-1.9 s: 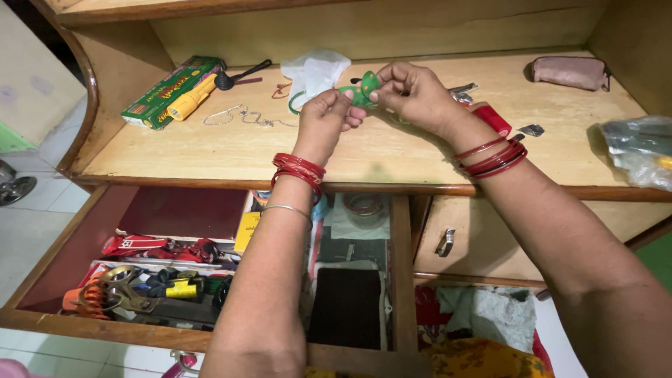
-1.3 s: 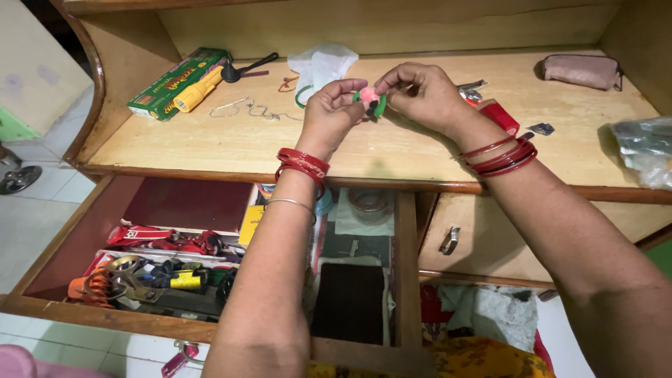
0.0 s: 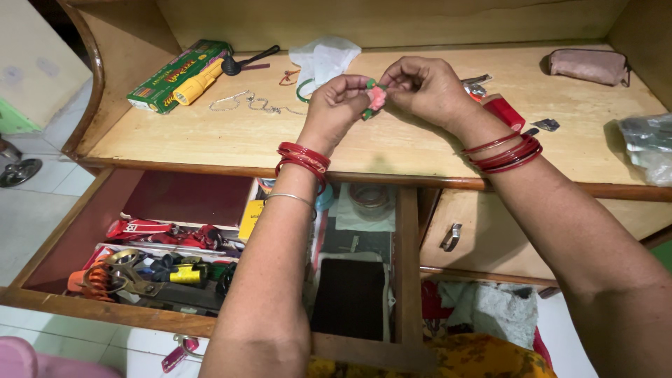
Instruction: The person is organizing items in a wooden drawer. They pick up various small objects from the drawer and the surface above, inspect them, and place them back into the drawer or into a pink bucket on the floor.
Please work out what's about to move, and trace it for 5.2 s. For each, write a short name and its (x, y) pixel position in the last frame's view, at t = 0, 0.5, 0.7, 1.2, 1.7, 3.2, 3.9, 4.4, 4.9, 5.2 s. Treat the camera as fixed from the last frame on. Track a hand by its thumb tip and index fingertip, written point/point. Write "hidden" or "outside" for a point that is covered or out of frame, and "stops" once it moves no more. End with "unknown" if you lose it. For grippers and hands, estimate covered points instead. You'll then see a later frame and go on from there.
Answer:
pink rose hair clip with green leaves: (375, 98) (373, 97) (375, 95) (360, 91) (354, 100) (344, 99) (333, 86) (335, 91) (337, 97) (339, 100)
small clear plastic pouch: hidden hidden hidden hidden hidden (387, 80) (366, 71) (372, 81) (378, 78) (372, 72)
left hand: (369, 98)/(369, 83) (368, 97)/(369, 78) (369, 97)/(368, 80) (347, 84)/(342, 75) (343, 88)/(348, 79) (363, 95)/(350, 101) (362, 74)/(351, 73) (349, 75)/(351, 73) (361, 79)/(361, 81) (361, 82)/(357, 82)
right hand: (388, 94)/(384, 86) (386, 94)/(382, 87) (388, 92)/(386, 83) (425, 47)/(424, 45) (402, 72)/(409, 89) (396, 91)/(405, 83) (372, 77)/(365, 66) (381, 60)/(367, 57) (383, 56)/(382, 37) (383, 57)/(381, 38)

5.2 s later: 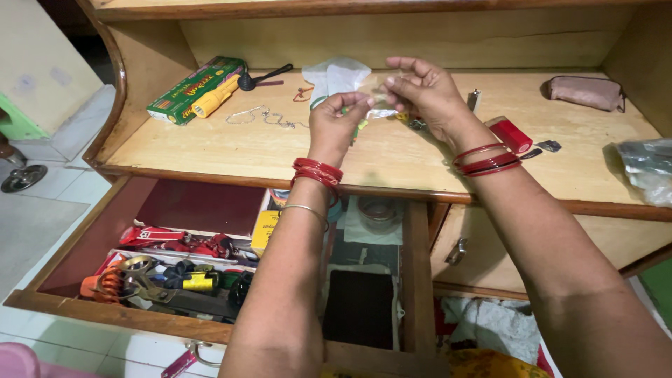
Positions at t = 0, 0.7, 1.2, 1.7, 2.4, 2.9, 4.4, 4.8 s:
pink rose hair clip with green leaves: (348, 118) (348, 126) (360, 115) (354, 101) (351, 107) (349, 107) (349, 124) (361, 116)
small clear plastic pouch: (380, 92) (374, 93) (384, 113) (371, 112) (370, 100) (364, 105) (362, 129) (372, 139)
small bottle with orange cap: (462, 98) (462, 98) (462, 98) (462, 98) (462, 98) (462, 98) (429, 97) (404, 103)
left hand: (369, 102)/(365, 101) (348, 99)/(353, 95) (355, 107)/(363, 86) (370, 100)/(359, 90) (374, 96)/(362, 96) (364, 97)/(362, 88) (351, 106)/(360, 103) (389, 121)/(379, 104)
right hand: (391, 79)/(389, 62) (397, 80)/(394, 69) (387, 101)/(387, 95) (375, 101)/(370, 91) (391, 93)/(388, 89) (383, 115)/(383, 96) (430, 97)/(437, 94) (404, 113)/(408, 102)

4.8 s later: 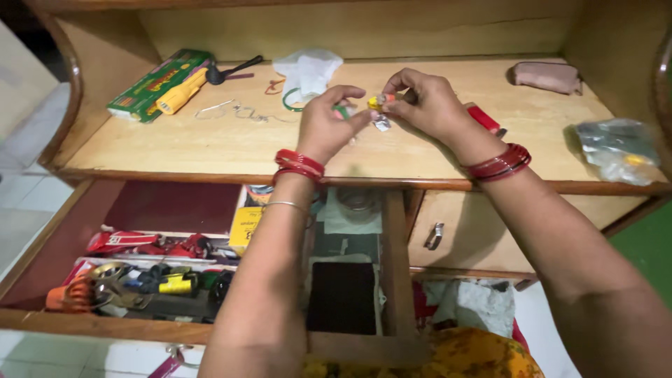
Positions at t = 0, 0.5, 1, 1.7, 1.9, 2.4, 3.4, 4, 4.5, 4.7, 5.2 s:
pink rose hair clip with green leaves: (342, 111) (345, 111) (346, 111) (349, 114) (349, 111) (349, 112) (372, 113) (355, 110) (331, 106) (328, 106) (325, 107)
small clear plastic pouch: (354, 134) (366, 123) (369, 115) (380, 121) (377, 121) (379, 123) (394, 112) (379, 118) (352, 120) (347, 128) (348, 130)
small bottle with orange cap: (385, 98) (382, 99) (378, 99) (378, 101) (380, 100) (376, 99) (392, 101) (376, 95) (353, 88) (353, 88) (350, 124)
left hand: (371, 116)/(360, 98) (372, 110)/(366, 100) (371, 109)/(368, 97) (377, 108)/(372, 94) (377, 106)/(371, 96) (378, 105)/(371, 96) (399, 111)/(397, 92) (376, 101)/(375, 86) (355, 91)/(347, 87) (354, 89)/(344, 86) (343, 91)/(343, 87)
right hand: (386, 107)/(390, 96) (390, 105)/(383, 94) (389, 99)/(378, 98) (390, 97)/(382, 100) (390, 103)/(382, 98) (389, 96)/(384, 106) (395, 90)/(382, 97) (391, 89)/(383, 95) (391, 89)/(400, 104) (383, 128)/(400, 119) (407, 89)/(403, 87)

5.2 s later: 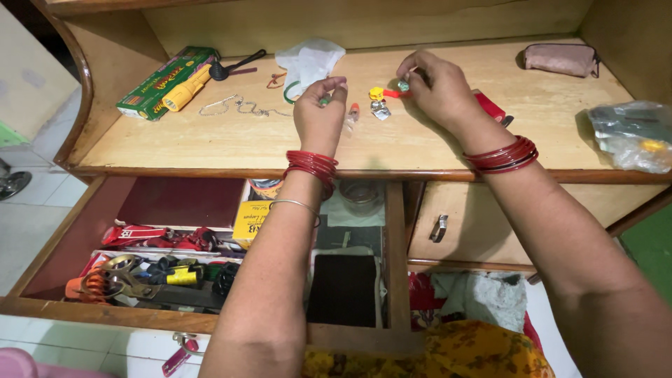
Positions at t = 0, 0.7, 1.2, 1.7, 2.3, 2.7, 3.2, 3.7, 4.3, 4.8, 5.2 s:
pink rose hair clip with green leaves: (326, 101) (356, 112) (335, 112) (309, 112) (64, 254) outside outside outside hidden hidden hidden
small clear plastic pouch: (350, 124) (372, 102) (366, 107) hidden hidden hidden hidden hidden hidden hidden hidden
left hand: (344, 84)/(343, 80) (351, 98)/(354, 68) (321, 99)/(315, 59) (310, 107)/(288, 75) (69, 243)/(54, 235) outside outside outside outside outside outside
right hand: (410, 79)/(406, 77) (378, 97)/(382, 92) (379, 96)/(384, 71) (312, 126)/(313, 115) (59, 267)/(49, 263) outside outside outside outside outside (46, 284)/(42, 254)

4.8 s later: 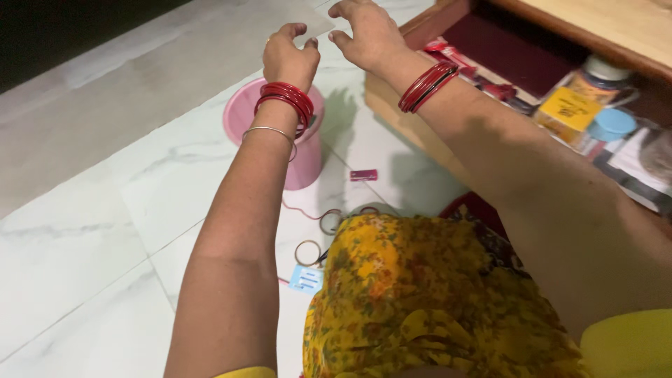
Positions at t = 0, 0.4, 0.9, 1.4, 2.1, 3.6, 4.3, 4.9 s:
left hand: (312, 41)/(300, 27) (406, 14)/(394, 1) (631, 7)/outside outside outside outside outside outside
right hand: (333, 36)/(334, 13) (447, 12)/outside outside outside outside outside outside outside

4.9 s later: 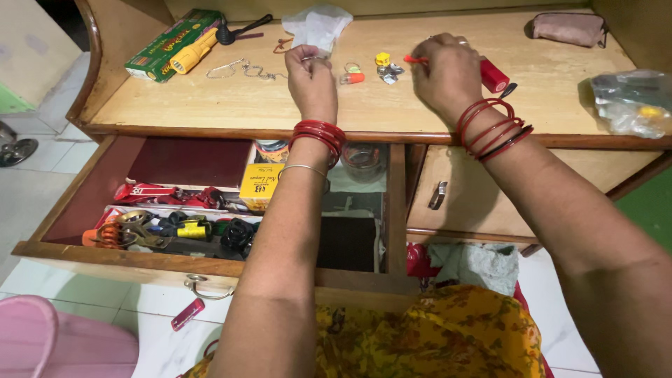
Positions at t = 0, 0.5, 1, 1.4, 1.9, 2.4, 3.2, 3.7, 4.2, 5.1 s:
small clear plastic pouch: (324, 63) (337, 65) (332, 60) (349, 55) (322, 64) (184, 135) outside outside outside hidden
small bottle with orange cap: (353, 78) (353, 78) (356, 77) (364, 62) (344, 70) (194, 132) outside outside (16, 370) hidden
left hand: (319, 58)/(313, 50) (321, 61)/(316, 36) (321, 53)/(316, 45) (330, 52)/(323, 47) (305, 59)/(296, 55) (168, 116)/(157, 115) outside outside outside outside
right hand: (414, 64)/(414, 60) (395, 74)/(385, 67) (349, 83)/(350, 69) (361, 64)/(367, 55) (348, 55)/(346, 60) (190, 115)/(197, 114) outside outside outside/(8, 364) outside

